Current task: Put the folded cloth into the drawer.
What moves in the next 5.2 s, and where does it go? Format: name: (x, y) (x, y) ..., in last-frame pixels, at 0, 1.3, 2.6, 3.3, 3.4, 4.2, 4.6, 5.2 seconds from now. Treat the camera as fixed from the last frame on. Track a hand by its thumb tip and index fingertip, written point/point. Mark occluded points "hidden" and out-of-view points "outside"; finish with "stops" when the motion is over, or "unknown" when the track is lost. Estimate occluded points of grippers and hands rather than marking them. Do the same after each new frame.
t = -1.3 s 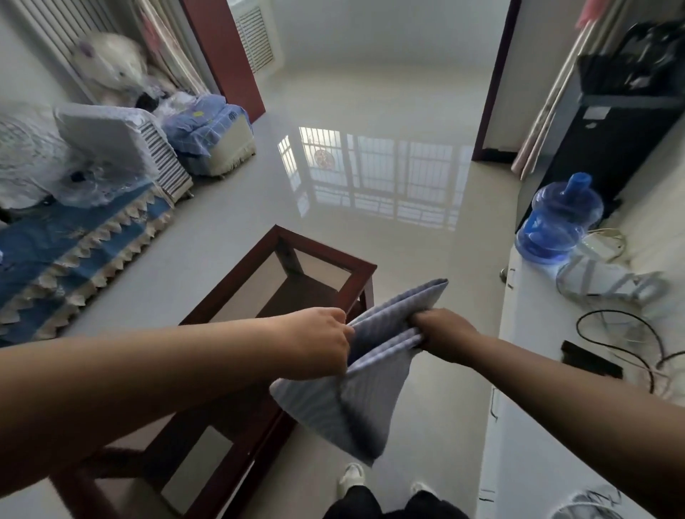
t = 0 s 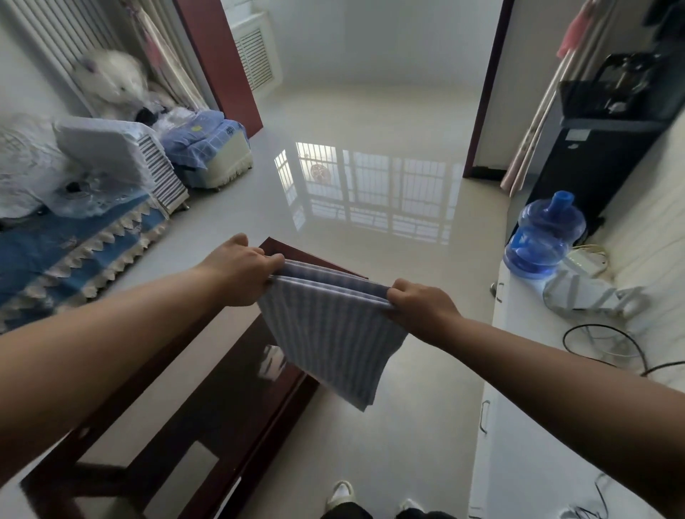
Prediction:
blue and white checked cloth: (332, 330) (603, 367) (540, 462) (545, 447) (541, 446) (539, 455) (540, 455) (543, 460)
left hand: (277, 282)/(280, 270) (500, 358)/(509, 348) (485, 456)/(503, 454) (499, 410)/(493, 411) (494, 406)/(484, 406) (485, 420)/(478, 399) (478, 469)/(511, 448) (491, 453)/(490, 446)
right hand: (381, 307)/(393, 301) outside/(668, 404) (532, 444)/(544, 426) (618, 507)/(580, 489) (600, 513)/(575, 490) (579, 512)/(601, 518) (521, 490)/(556, 466) (559, 506)/(543, 474)

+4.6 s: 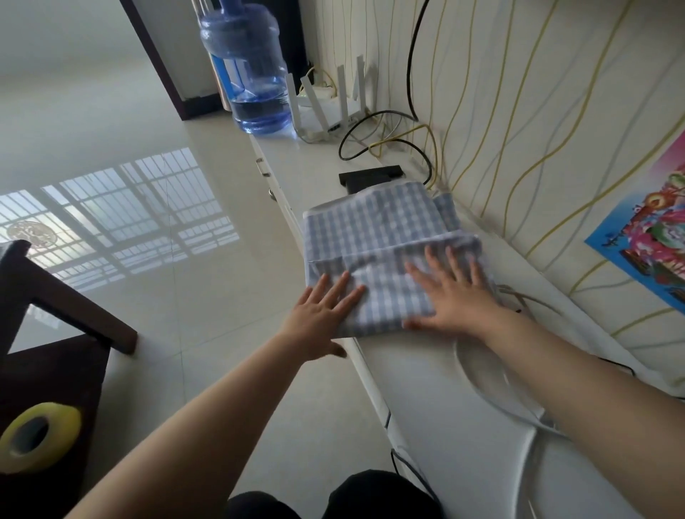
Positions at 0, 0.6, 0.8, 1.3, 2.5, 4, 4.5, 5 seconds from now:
blue and white checked cloth: (391, 257) (395, 252) (405, 284) (394, 262) (396, 258) (312, 275) (257, 332) (321, 314)
white wooden drawer: (353, 353) (353, 353) (353, 353) (353, 353) (309, 315) (256, 370) stops
left hand: (349, 352)/(361, 284) (338, 307)/(330, 299) (338, 292)/(329, 300) (334, 276)/(333, 270) (283, 276)/(305, 301) (201, 301)/(282, 300) (243, 347)/(249, 338) (291, 292)/(255, 294)
right hand: (401, 318)/(412, 251) (446, 291)/(408, 275) (457, 288)/(443, 282) (387, 260)/(398, 232) (366, 274)/(372, 243) (355, 262)/(346, 249) (281, 290)/(289, 289) (349, 306)/(350, 283)

